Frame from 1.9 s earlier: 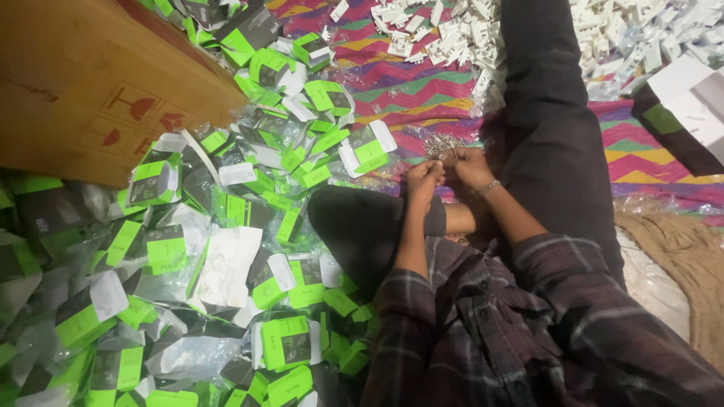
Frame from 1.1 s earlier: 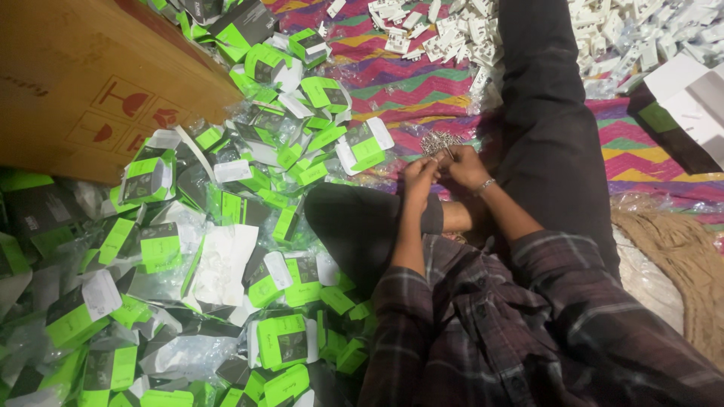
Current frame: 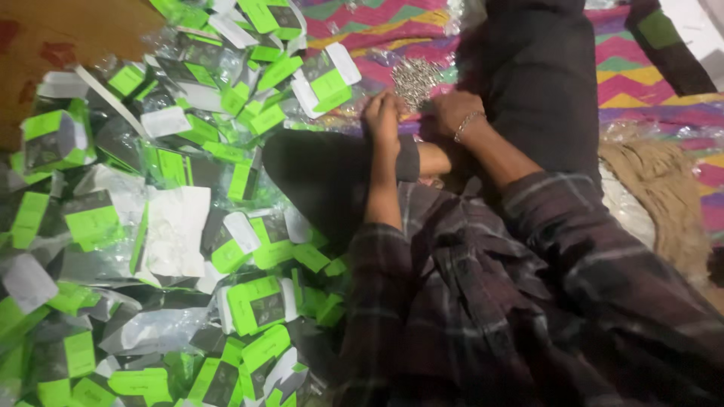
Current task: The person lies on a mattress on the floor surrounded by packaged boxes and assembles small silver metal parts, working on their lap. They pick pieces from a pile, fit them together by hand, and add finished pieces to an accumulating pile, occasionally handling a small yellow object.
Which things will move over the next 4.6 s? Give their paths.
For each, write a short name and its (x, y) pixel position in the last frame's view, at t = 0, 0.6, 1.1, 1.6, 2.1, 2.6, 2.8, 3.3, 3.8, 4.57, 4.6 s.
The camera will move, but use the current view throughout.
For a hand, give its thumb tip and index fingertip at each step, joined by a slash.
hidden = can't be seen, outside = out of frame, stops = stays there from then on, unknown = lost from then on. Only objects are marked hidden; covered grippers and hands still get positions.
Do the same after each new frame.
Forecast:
yellow-handled screwdriver: hidden hidden (420, 97) (431, 85) (434, 80) (427, 89) (433, 80) (416, 93) (416, 98) hidden hidden
small silver metal piece: hidden hidden (404, 102) (407, 94) (412, 92) (404, 92) (413, 87) (404, 99) (400, 99) hidden hidden
left hand: (391, 80)/(396, 74) (395, 79)/(399, 72) (405, 77)/(418, 88) (409, 86)/(413, 72) (411, 82)/(418, 80) (406, 78)/(413, 85) (417, 84)/(419, 84) (403, 83)/(403, 80) (399, 79)/(401, 79) (406, 86)/(404, 83) (405, 84)/(402, 80)
right hand: (427, 121)/(437, 108) (413, 137)/(432, 119) (402, 108)/(406, 110) (411, 89)/(411, 86) (409, 81)/(409, 79) (399, 93)/(398, 90) (406, 80)/(407, 79) (410, 91)/(407, 81) (411, 104)/(411, 104) (403, 76)/(406, 85) (400, 75)/(400, 85)

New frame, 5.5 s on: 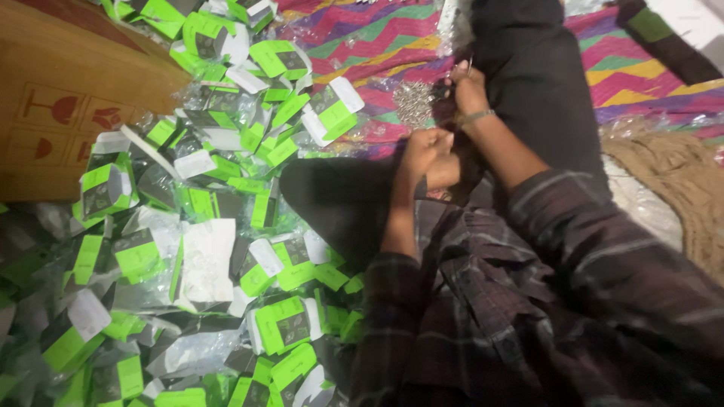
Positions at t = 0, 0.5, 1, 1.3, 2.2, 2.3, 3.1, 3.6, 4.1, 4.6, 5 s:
yellow-handled screwdriver: (468, 70) (439, 96) (420, 115) (430, 136) (432, 103) (434, 99) (425, 105) (424, 108) (426, 101) (420, 117) hidden
left hand: (450, 123)/(453, 123) (404, 104)/(390, 88) (402, 102)/(406, 89) (380, 99)/(400, 93) (416, 106)/(416, 92) (415, 104)/(416, 90) (404, 99)/(415, 105) (406, 99)/(420, 107) (404, 103)/(409, 102) (401, 100)/(406, 98) (406, 108)/(403, 105)
right hand: (437, 54)/(431, 72) (415, 81)/(416, 101) (405, 117)/(411, 113) (410, 93)/(400, 105) (408, 109)/(408, 100) (410, 106)/(405, 91) (412, 115)/(403, 94) (404, 112)/(410, 117) (410, 101)/(416, 102) (412, 120)/(412, 120) (413, 121)/(413, 124)

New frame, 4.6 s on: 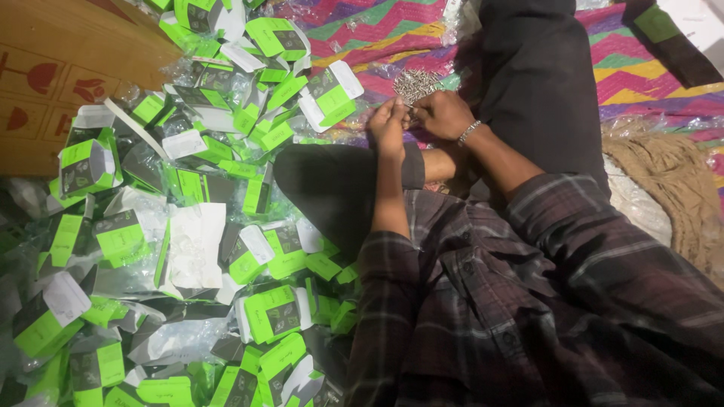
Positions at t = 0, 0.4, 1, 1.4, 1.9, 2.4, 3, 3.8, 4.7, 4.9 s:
yellow-handled screwdriver: (421, 107) hidden hidden hidden hidden hidden hidden (450, 79) (439, 85) (438, 85)
small silver metal piece: (408, 109) (411, 111) (417, 104) (404, 99) (404, 103) (419, 94) (420, 95) (407, 102) stops
left hand: (403, 88)/(407, 87) (407, 97)/(404, 94) (423, 97)/(424, 95) (410, 90)/(400, 77) (403, 92)/(405, 91) (419, 91)/(428, 102) (424, 89)/(431, 100) (414, 85)/(403, 78) (415, 90)/(409, 83) (412, 92)/(405, 78)
right hand: (413, 110)/(412, 110) (414, 111)/(413, 114) (417, 99)/(414, 97) (398, 94)/(395, 101) (396, 101)/(393, 105) (410, 80)/(406, 100) (416, 70)/(412, 93) (426, 51)/(428, 74) (416, 67)/(422, 90) (416, 70)/(422, 90)

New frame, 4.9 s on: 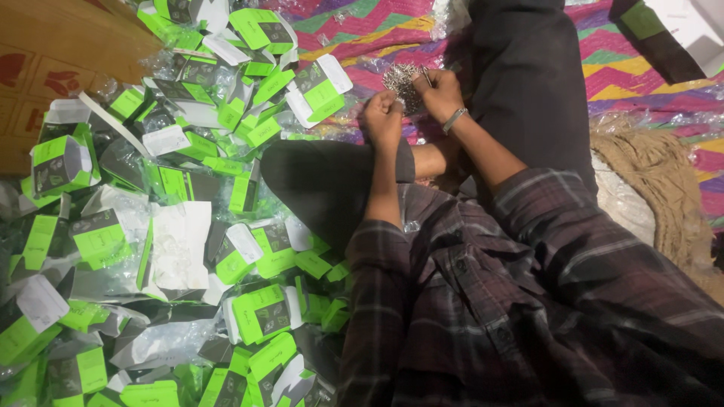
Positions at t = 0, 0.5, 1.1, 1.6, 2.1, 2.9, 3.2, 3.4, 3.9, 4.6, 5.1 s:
yellow-handled screwdriver: (429, 81) (414, 94) hidden hidden hidden hidden (406, 97) (407, 109) (407, 136) (418, 137) (422, 154)
left hand: (403, 88)/(395, 73) (401, 84)/(397, 71) (395, 88)/(399, 80) (428, 124)/(426, 110) (415, 132)/(410, 113) (419, 123)/(417, 107) (402, 90)/(414, 90) (385, 98)/(408, 94) (378, 122)/(395, 116) (390, 121)/(407, 114) (396, 130)/(411, 123)
right hand: (407, 65)/(412, 86) (390, 93)/(390, 93) (359, 244)/(329, 225) (434, 108)/(444, 94) (435, 119)/(438, 109) (416, 124)/(424, 114) (405, 98)/(397, 88) (392, 118)/(371, 113) (366, 73)/(360, 53) (384, 121)/(376, 73) (386, 99)/(382, 83)

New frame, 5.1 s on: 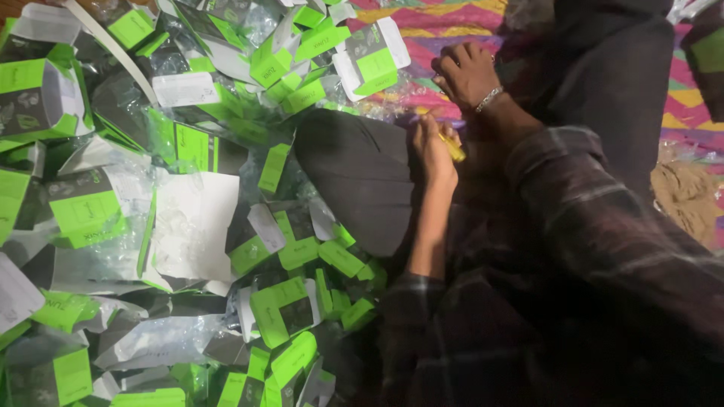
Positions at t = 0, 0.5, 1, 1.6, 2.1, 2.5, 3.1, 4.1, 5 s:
yellow-handled screwdriver: (449, 144) (444, 148) (428, 145) (400, 141) hidden hidden hidden hidden (299, 183)
large open green and black box: (707, 62) (707, 62) (707, 62) (707, 62) (707, 62) (707, 62) hidden (648, 101) (663, 115)
left hand: (427, 113)/(443, 108) (427, 118)/(444, 114) (413, 113)/(431, 110) (391, 101)/(395, 96) (403, 115)/(404, 114) (402, 112)/(403, 113) (256, 173)/(251, 176) (287, 186)/(285, 183) (304, 192)/(302, 187)
right hand: (425, 77)/(425, 57) (426, 40)/(441, 41) outside outside/(448, 31) (417, 50)/(427, 44) (415, 66)/(423, 53) unknown

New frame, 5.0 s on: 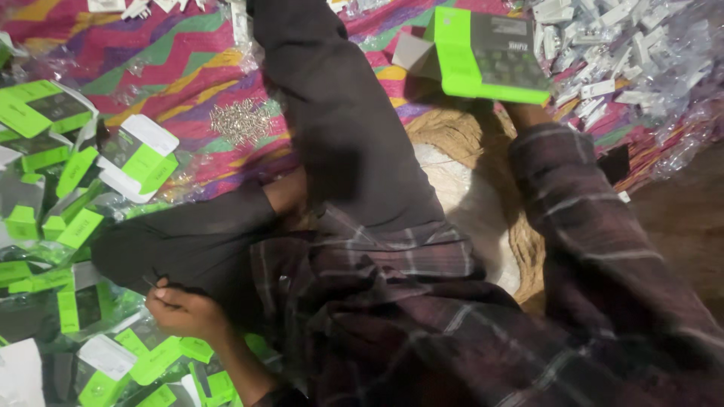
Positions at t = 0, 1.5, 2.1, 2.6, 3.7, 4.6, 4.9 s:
large open green and black box: (475, 57) outside (533, 21) (544, 60) (464, 51) (497, 58) (509, 36)
right hand: (486, 46)/(492, 39) outside (545, 22)/(558, 22) (522, 35)/(541, 33) (443, 60)/(446, 69) (455, 67)/(454, 66) (467, 49)/(466, 62)

